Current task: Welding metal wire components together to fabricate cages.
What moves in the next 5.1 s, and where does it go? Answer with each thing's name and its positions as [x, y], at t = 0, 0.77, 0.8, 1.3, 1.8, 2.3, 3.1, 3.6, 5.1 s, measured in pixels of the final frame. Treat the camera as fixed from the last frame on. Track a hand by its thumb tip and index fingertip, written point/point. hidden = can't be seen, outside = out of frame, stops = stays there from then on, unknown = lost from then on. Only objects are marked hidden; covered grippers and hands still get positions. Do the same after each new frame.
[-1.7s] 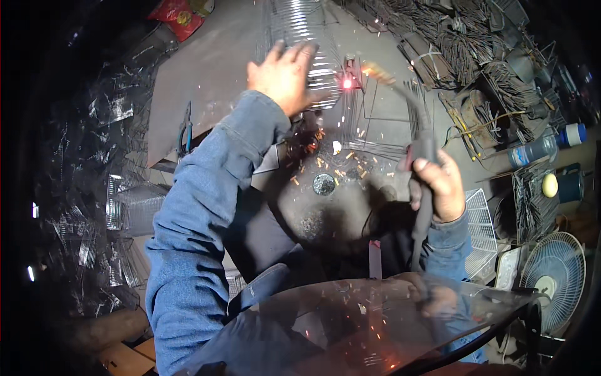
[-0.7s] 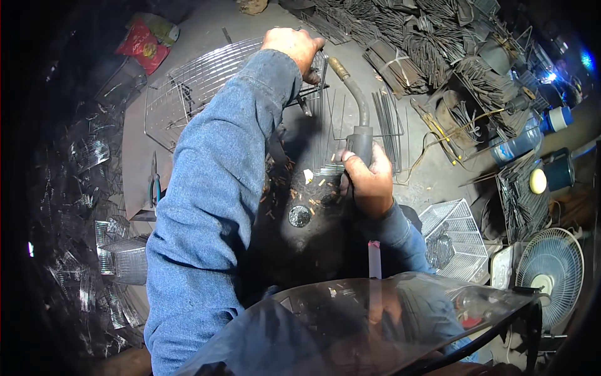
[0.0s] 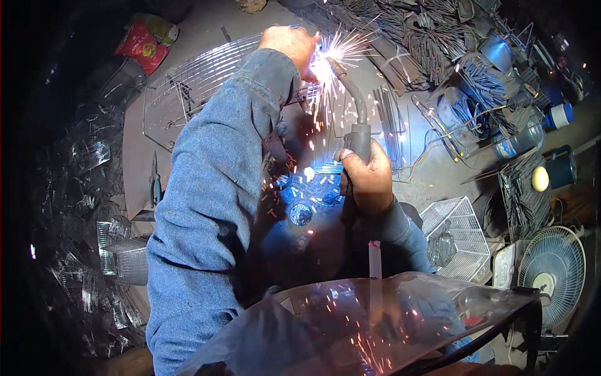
welding torch: [361, 133] [361, 147] [360, 147] [354, 142] [356, 157] [317, 261] stops
long wire cage: [225, 80] [237, 83] [237, 84] [231, 80] [210, 92] [219, 80] [211, 90] [238, 86] [231, 121]
small square wire panel: hidden hidden hidden hidden hidden hidden [435, 242] [463, 174] [267, 141]
left hand: [314, 80]/[319, 40] [289, 81]/[286, 41] [290, 82]/[287, 39] [273, 72]/[283, 33] [275, 74]/[283, 45] [174, 48]/[174, 42] [177, 75]/[167, 68] [312, 162]/[297, 132] [242, 145]/[227, 106]
right hand: [347, 152]/[348, 152] [358, 158]/[345, 162] [357, 161]/[345, 164] [352, 157]/[340, 156] [344, 169]/[345, 168] [425, 244]/[421, 235] [432, 261]/[432, 259] [482, 210]/[476, 198] [292, 145]/[298, 139]

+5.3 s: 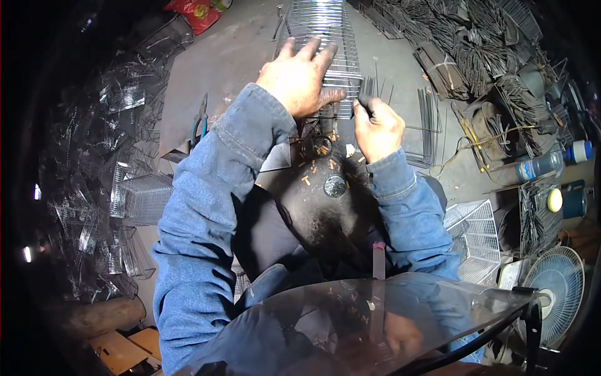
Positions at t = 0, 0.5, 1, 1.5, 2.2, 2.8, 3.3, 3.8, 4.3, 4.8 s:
welding torch: [353, 223] [353, 223] [329, 228] [425, 163] [408, 162] [406, 165] [390, 173] [389, 175] [379, 185] [468, 125]
long wire cage: [321, 52] [317, 50] [315, 53] [319, 57] [323, 51] [320, 59] [317, 69] [318, 67] [315, 71] [341, 53]
small square wire panel: [340, 94] [325, 97] hidden hidden hidden hidden hidden hidden hidden hidden
left hand: [340, 93]/[333, 47] [325, 95]/[321, 48] [313, 95]/[316, 48] [310, 93]/[311, 44] [309, 90]/[304, 53] [310, 94]/[307, 45] [305, 98]/[309, 45] [302, 101]/[307, 46] [300, 100]/[302, 45] [372, 68]/[359, 36]
right hand: [361, 103]/[364, 99] [351, 116]/[355, 106] [325, 228]/[331, 224] [418, 194]/[411, 177] [399, 194]/[390, 173] [392, 194]/[391, 185] [389, 194]/[374, 189] [387, 199]/[374, 191] [368, 214]/[369, 189] [456, 137]/[450, 131]

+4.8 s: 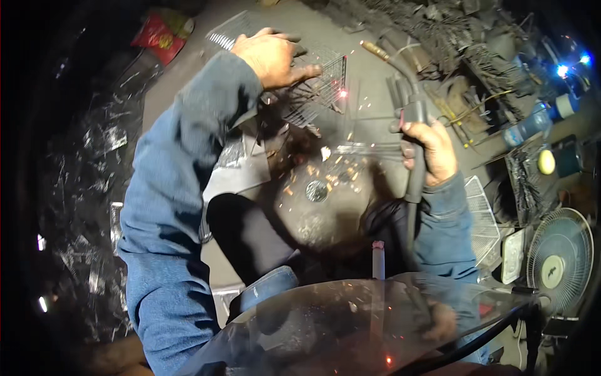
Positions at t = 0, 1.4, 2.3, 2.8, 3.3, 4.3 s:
welding torch: [416, 111] [390, 112] [398, 123] [396, 123] [397, 123] [366, 131]
long wire cage: [282, 68] [265, 53] [272, 51] [272, 51] [274, 50] [261, 19]
left hand: [313, 75]/[297, 45] [328, 55]/[331, 22] [316, 64]/[326, 22] [311, 48]/[323, 29] [315, 57]/[325, 25] outside
right hand: [411, 125]/[407, 119] [379, 140]/[382, 125] [388, 150]/[388, 146] [387, 150]/[386, 139] [385, 150]/[384, 141] [370, 146]/[365, 141]

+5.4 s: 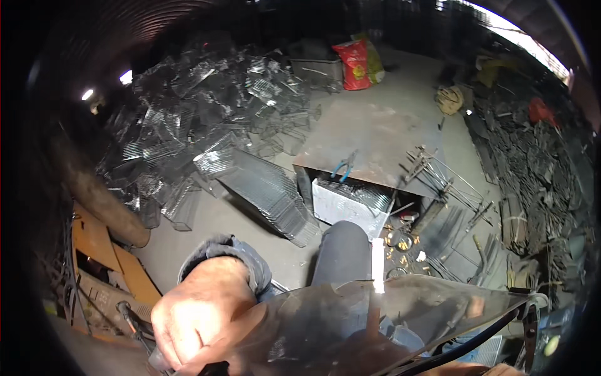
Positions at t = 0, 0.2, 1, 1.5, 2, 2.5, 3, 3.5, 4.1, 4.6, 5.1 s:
welding torch: [482, 268] [467, 292] [412, 305] [401, 307] [390, 309] [381, 310] stops
long wire cage: hidden hidden [267, 200] [267, 200] [262, 167] [472, 163] [466, 163] [459, 166] [471, 176] [495, 166] [483, 161]
small wire mesh panel: hidden hidden hidden hidden hidden hidden hidden hidden hidden [273, 311] [249, 317]
left hand: [163, 348]/[191, 325] [157, 332]/[186, 319] [268, 321]/[255, 314] [264, 251]/[253, 240] [227, 137]/[235, 132] [412, 123]/[419, 120] [428, 131]/[420, 134] [421, 164]/[416, 166] [252, 322]/[245, 316] [282, 317]/[266, 318] [244, 312]/[241, 314]
right hand: [475, 285]/[473, 284] [461, 306]/[460, 303] [412, 314]/[409, 310] [419, 311]/[418, 308] [401, 314]/[407, 306] [547, 222]/[530, 212] [517, 182]/[507, 190] [512, 201]/[509, 204] [475, 218]/[467, 216] [502, 217]/[496, 220] [490, 212]/[485, 215]

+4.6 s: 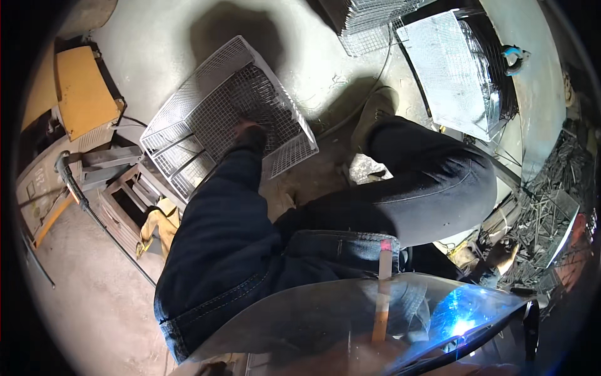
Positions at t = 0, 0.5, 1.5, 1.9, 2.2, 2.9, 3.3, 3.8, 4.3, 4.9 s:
welding torch: [393, 204] [393, 204] [393, 204] hidden hidden hidden hidden hidden hidden [407, 191]
long wire cage: [554, 226] [555, 202] [556, 236] [553, 225] [554, 230] [555, 230] [555, 228] [556, 228] [556, 228] [552, 236]
small wire mesh panel: [255, 113] [225, 130] [530, 227] [529, 217] [529, 217] [529, 216] [530, 217] [530, 215] [530, 215] hidden
left hand: [264, 125]/[242, 120] [218, 125]/[213, 122] [566, 237]/[567, 214] [533, 226]/[555, 224] [532, 226]/[553, 227] [532, 223]/[552, 227] [530, 223]/[553, 225] [529, 225]/[553, 224] [529, 225]/[553, 224] [528, 233]/[550, 232]
right hand: [519, 246]/[516, 241] [518, 223]/[515, 219] [514, 250]/[515, 248] [522, 230]/[521, 228] unknown

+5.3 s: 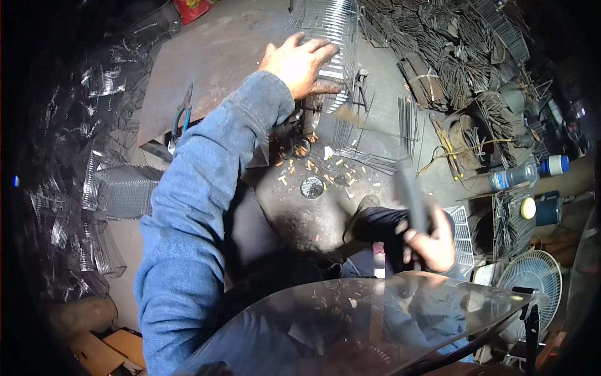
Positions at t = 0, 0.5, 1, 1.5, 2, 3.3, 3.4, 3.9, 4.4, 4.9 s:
welding torch: [407, 179] [412, 157] [408, 157] [406, 158] [421, 163] [402, 164] [404, 162] [426, 124] [408, 112] [408, 115]
long wire cage: [324, 49] [325, 51] [323, 50] [320, 49] [321, 56] [327, 55] [325, 56] [327, 44] [310, 39] [311, 38]
left hand: [333, 91]/[334, 47] [335, 94]/[336, 49] [332, 88]/[333, 49] [330, 91]/[331, 48] [332, 92]/[335, 47] [328, 93]/[330, 49] [330, 92]/[331, 47] [337, 87]/[385, 53] [377, 62]/[390, 41] [377, 62]/[378, 37]
right hand: [411, 237]/[413, 197] [408, 183]/[404, 166] [404, 183]/[400, 166] [399, 186]/[397, 169] [417, 180]/[412, 174] [399, 189]/[394, 174] [401, 188]/[395, 173] [424, 133]/[416, 129] [402, 123]/[401, 120] [402, 126]/[402, 121]

